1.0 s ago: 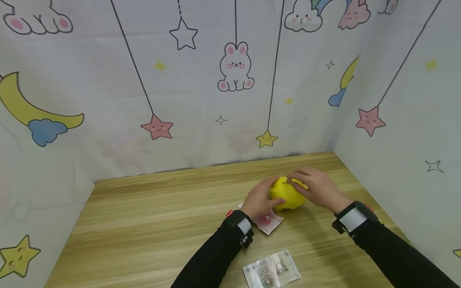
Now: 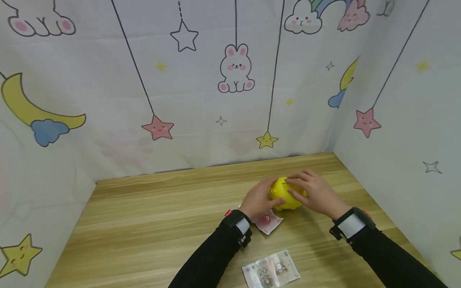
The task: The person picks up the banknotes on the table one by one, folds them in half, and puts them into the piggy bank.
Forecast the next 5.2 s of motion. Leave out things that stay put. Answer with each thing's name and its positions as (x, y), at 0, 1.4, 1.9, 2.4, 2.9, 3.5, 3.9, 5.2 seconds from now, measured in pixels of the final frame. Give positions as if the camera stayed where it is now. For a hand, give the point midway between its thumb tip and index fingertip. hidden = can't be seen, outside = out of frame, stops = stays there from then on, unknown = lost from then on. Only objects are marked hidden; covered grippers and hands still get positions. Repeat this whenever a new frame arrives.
pink banknote: (265, 220) (265, 220) (255, 216) (256, 216) (243, 218) (234, 199) (235, 200) (228, 197)
left hand: (276, 187) (232, 202) (223, 215) (215, 221) (215, 214) (214, 205) (218, 203) (205, 197)
right hand: (282, 186) (262, 229) (262, 233) (260, 227) (253, 207) (253, 185) (256, 183) (253, 185)

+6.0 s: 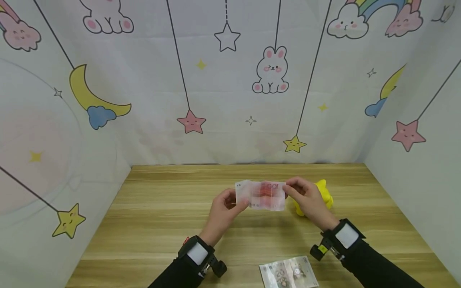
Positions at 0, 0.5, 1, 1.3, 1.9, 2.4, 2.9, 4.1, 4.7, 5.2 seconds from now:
pink banknote: (261, 195) (258, 196) (256, 196) (258, 193) (258, 191) (258, 191) (258, 191) (257, 188) (254, 202) (253, 202)
left hand: (243, 196) (240, 198) (238, 196) (242, 195) (246, 195) (248, 194) (248, 194) (250, 198) (248, 187) (245, 191)
right hand: (278, 186) (278, 187) (271, 190) (267, 189) (261, 188) (260, 188) (258, 189) (263, 188) (260, 199) (262, 197)

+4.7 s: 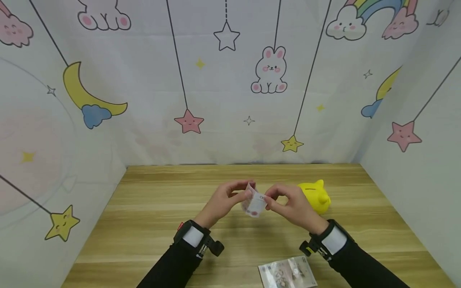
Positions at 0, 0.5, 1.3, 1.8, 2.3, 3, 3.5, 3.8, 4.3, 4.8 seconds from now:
left hand: (248, 186) (244, 191) (243, 190) (240, 189) (244, 188) (244, 190) (240, 188) (241, 192) (242, 197) (240, 198)
right hand: (260, 199) (262, 197) (260, 188) (262, 191) (261, 190) (260, 191) (261, 191) (262, 190) (265, 190) (267, 189)

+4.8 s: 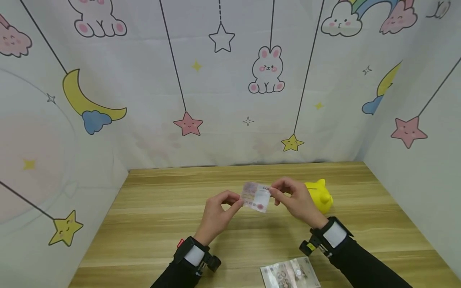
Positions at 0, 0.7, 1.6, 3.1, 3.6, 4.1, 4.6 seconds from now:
left hand: (239, 199) (241, 196) (243, 195) (245, 191) (246, 195) (251, 199) (249, 186)
right hand: (266, 190) (263, 189) (262, 188) (256, 186) (257, 188) stops

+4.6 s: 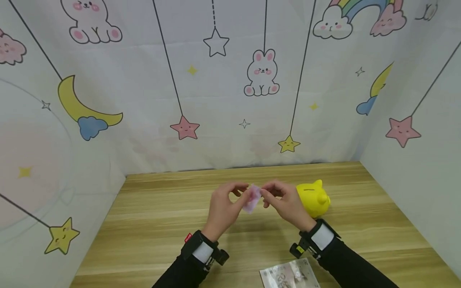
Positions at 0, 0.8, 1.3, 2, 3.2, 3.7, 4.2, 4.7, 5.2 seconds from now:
pink banknote: (253, 198) (252, 202) (251, 202) (253, 199) (253, 197) (251, 200) (248, 199) (250, 196) (253, 187)
left hand: (246, 188) (248, 190) (246, 193) (246, 199) (244, 205) (244, 195) (242, 194) (244, 193) (248, 190)

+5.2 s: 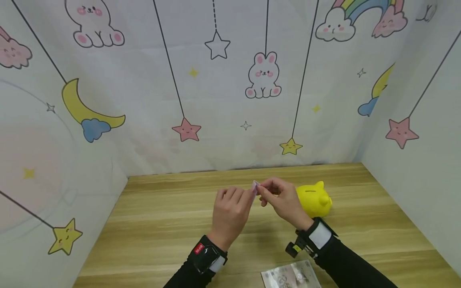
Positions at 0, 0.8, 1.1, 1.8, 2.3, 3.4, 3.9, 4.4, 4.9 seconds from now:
left hand: (249, 192) (249, 192) (250, 192) (247, 190) (246, 192) (243, 199) (242, 201) (244, 200) (251, 197)

